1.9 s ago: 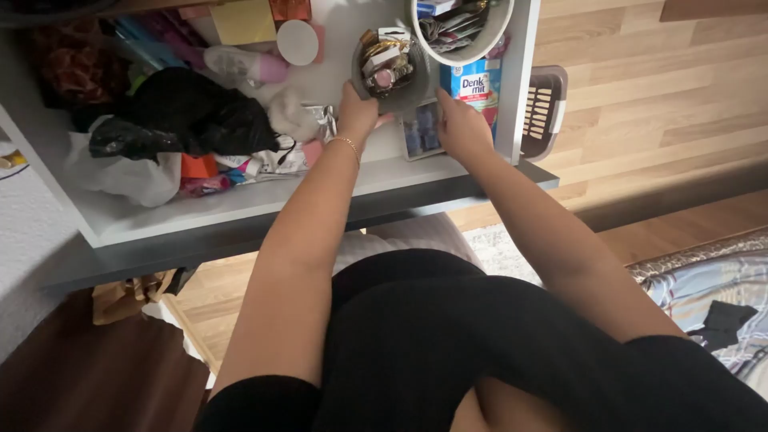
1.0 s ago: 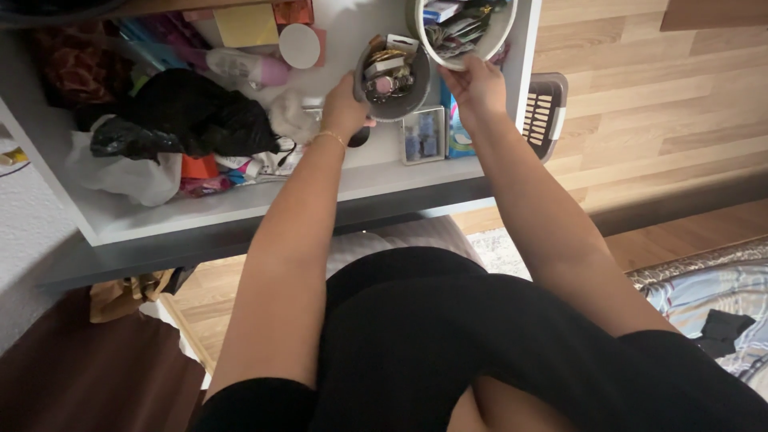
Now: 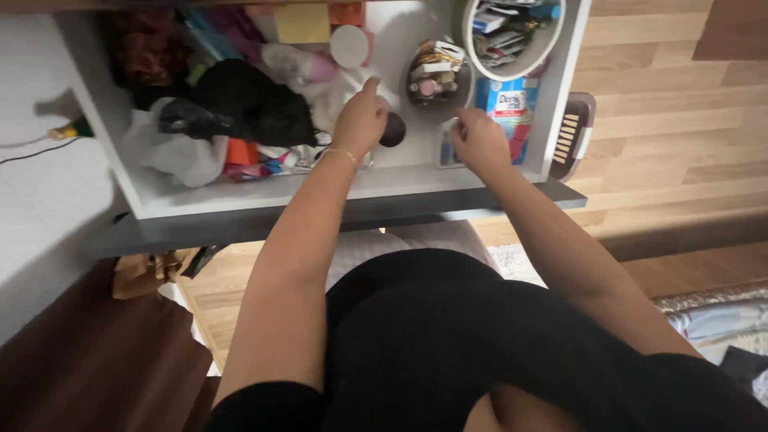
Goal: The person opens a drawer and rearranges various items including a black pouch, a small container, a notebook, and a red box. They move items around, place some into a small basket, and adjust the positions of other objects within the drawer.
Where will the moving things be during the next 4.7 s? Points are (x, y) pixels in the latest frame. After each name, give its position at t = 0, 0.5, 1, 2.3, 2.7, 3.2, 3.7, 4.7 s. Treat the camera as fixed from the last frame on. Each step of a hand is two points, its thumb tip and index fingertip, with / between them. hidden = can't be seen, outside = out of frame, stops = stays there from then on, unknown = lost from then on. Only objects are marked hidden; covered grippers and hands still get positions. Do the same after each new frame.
left hand: (376, 109)/(378, 81) (263, 133)/(268, 109) (248, 142)/(252, 125) (492, 115)/(496, 95) (503, 83)/(485, 72) (488, 80)/(492, 81) (476, 77)/(488, 48) (409, 119)/(423, 93)
right hand: (458, 128)/(453, 118) (346, 79)/(335, 60) (313, 73)/(304, 63) (561, 92)/(565, 77) (572, 55)/(564, 58) (569, 48)/(553, 55) (540, 55)/(525, 62) (483, 86)/(471, 54)

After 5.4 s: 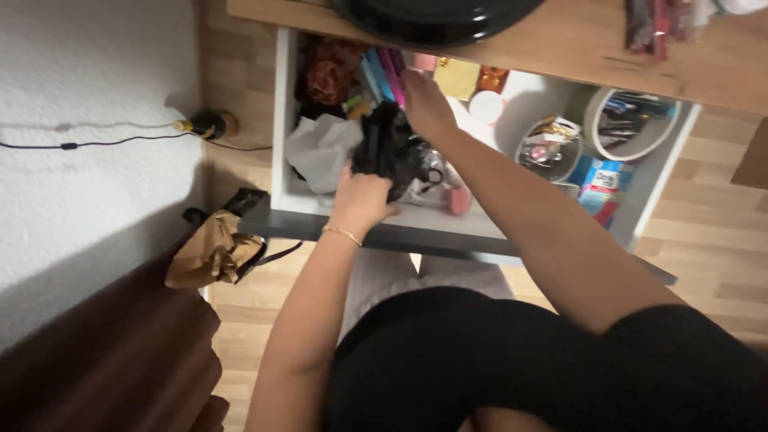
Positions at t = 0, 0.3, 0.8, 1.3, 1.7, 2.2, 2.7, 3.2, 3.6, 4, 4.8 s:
black pen: hidden hidden hidden (433, 115) (561, 184) (720, 186) (751, 142) (686, 117) (683, 126) (741, 116) hidden
pink marker: (392, 76) (392, 76) (389, 72) (422, 114) (528, 174) (620, 178) (625, 177) (558, 156) (640, 163) (680, 182) (694, 236)
blue marker: (379, 76) (381, 80) (380, 76) (413, 116) (528, 147) (635, 150) (650, 170) (634, 168) (656, 150) (692, 157) (700, 266)
teal pen: (370, 79) (371, 80) (374, 82) (408, 118) (518, 153) (624, 150) (647, 174) (629, 176) (654, 146) (689, 150) (691, 281)
left hand: (402, 211)/(383, 201) (357, 126)/(368, 110) (371, 139)/(377, 120) (437, 125)/(419, 111) (555, 159)/(543, 156) (670, 174)/(646, 164) (623, 158)/(673, 138) (609, 162)/(626, 142) (647, 175)/(651, 158) (756, 191)/(705, 164) (703, 258)/(727, 257)
right hand: (406, 87)/(403, 89) (394, 91)/(403, 82) (380, 104)/(400, 69) (411, 142)/(434, 113) (543, 208)/(567, 164) (715, 192)/(731, 190) (746, 157)/(766, 144) (690, 136)/(700, 116) (677, 137)/(693, 124) (733, 180)/(721, 166) (679, 271)/(681, 262)

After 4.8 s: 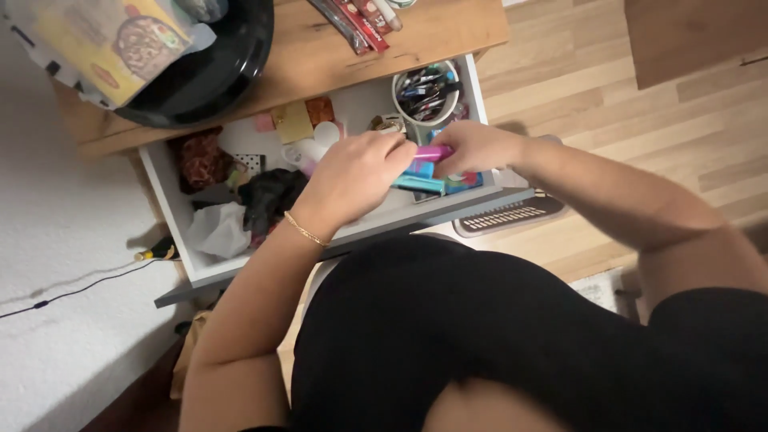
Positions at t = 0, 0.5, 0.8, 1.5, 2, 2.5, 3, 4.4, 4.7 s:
pink marker: (430, 152) (398, 159) (385, 162) (422, 132) (484, 93) (450, 89) (455, 74) (453, 83) (455, 86)
blue marker: (418, 170) (357, 148) (337, 188) (360, 167) (415, 119) (451, 112) (443, 117) hidden hidden
teal pen: (416, 184) (350, 149) (322, 176) (343, 158) (408, 118) (452, 110) (444, 112) hidden hidden
left hand: (398, 164)/(408, 156) (379, 164)/(366, 161) (356, 163)/(352, 186) (365, 145)/(390, 142) (421, 126)/(419, 132) (432, 114)/(438, 113) (414, 120)/(423, 98) (404, 146)/(425, 106) (421, 122)/(429, 122)
right hand: (434, 182)/(440, 175) (418, 161)/(424, 150) (406, 144)/(396, 149) (457, 103)/(453, 119) (502, 99)/(501, 94) (461, 105)/(457, 87) (470, 79)/(468, 69) (464, 90)/(460, 81) (453, 88)/(452, 81)

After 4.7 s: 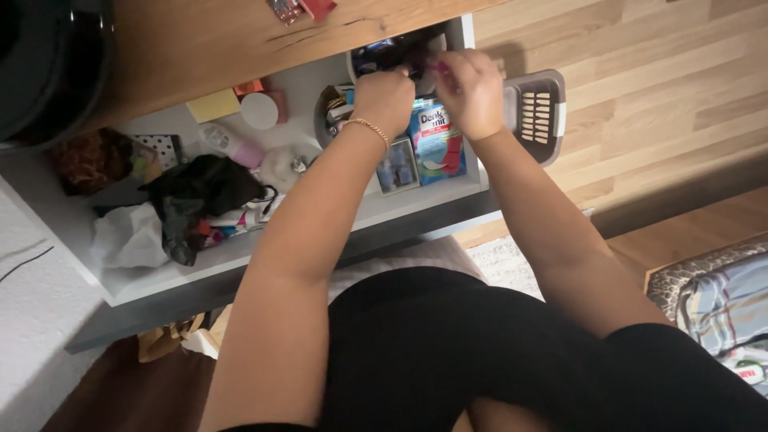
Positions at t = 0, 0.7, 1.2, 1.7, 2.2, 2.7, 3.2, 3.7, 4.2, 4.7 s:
pink marker: (439, 67) (420, 50) (423, 40) stops
blue marker: hidden (368, 96) (392, 90) (456, 84) (425, 57) (426, 50) (436, 47) stops
teal pen: hidden (363, 96) (381, 93) (424, 84) (391, 80) (421, 69) (434, 64) (475, 83) (447, 60) (465, 72)
left hand: (391, 101)/(402, 99) (360, 117)/(364, 102) (403, 107)/(392, 93) (432, 99)/(430, 94) (400, 88)/(397, 89) (413, 86)/(410, 82) (406, 83)/(417, 76) (437, 89)/(444, 68) (396, 71)/(407, 51) (400, 94)/(411, 94)
right hand: (435, 67)/(436, 57) (433, 39)/(433, 34) (456, 55)/(455, 17) (465, 79)/(473, 58) (442, 56)/(440, 25) (446, 55)/(434, 20) (463, 63)/(453, 36) (488, 80)/(496, 73) (460, 54)/(472, 41) (479, 72)/(489, 60)

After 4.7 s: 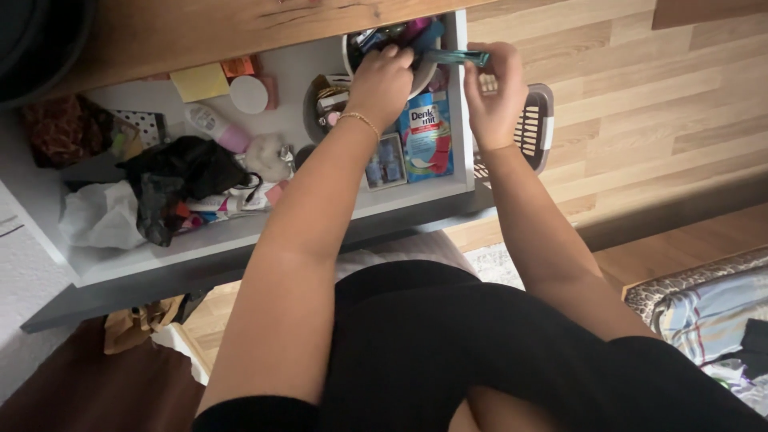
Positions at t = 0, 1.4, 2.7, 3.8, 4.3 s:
black plastic bag: (180, 180) (180, 180) (180, 180) (180, 180) (165, 194)
teal pen: (456, 58) (435, 52) hidden (418, 66) (418, 66)
left hand: (392, 84)/(402, 85) (413, 43)/(422, 4) (372, 78)/(359, 34) (265, 212)/(249, 181) (144, 266)/(84, 234)
right hand: (470, 60)/(481, 48) (442, 51)/(452, 19) (420, 22)/(425, 29) (314, 181)/(297, 156) (197, 184)/(165, 182)

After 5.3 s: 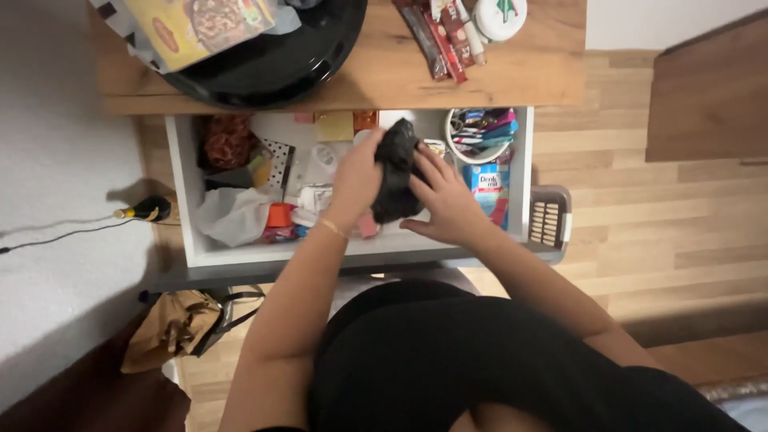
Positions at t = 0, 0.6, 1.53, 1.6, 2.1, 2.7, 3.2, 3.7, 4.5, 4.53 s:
black plastic bag: (397, 172) (385, 58) (396, 90) stops
white tissue sheet: (233, 215) (233, 215) (230, 217) (240, 225) (312, 208) (371, 86) (390, 84) stops
black pouch: (228, 179) (228, 179) (228, 179) (228, 179) (228, 179) (229, 202) (269, 207) (254, 214) (394, 182) (412, 172)
left hand: (378, 163)/(388, 130) (398, 140)/(404, 109) (214, 262)/(199, 235) (223, 268)/(200, 228) (289, 240)/(277, 207) (222, 225)/(218, 215) (247, 219)/(244, 211) (228, 212)/(219, 201) (359, 212)/(341, 164) (376, 210)/(362, 162)
right hand: (399, 224)/(400, 173) (402, 83)/(394, 59) (256, 239)/(250, 233) (252, 246)/(243, 240) (301, 230)/(300, 213) (330, 98)/(318, 83) (292, 229)/(285, 221) (288, 239)/(285, 232) (381, 227)/(395, 189) (402, 212)/(420, 177)

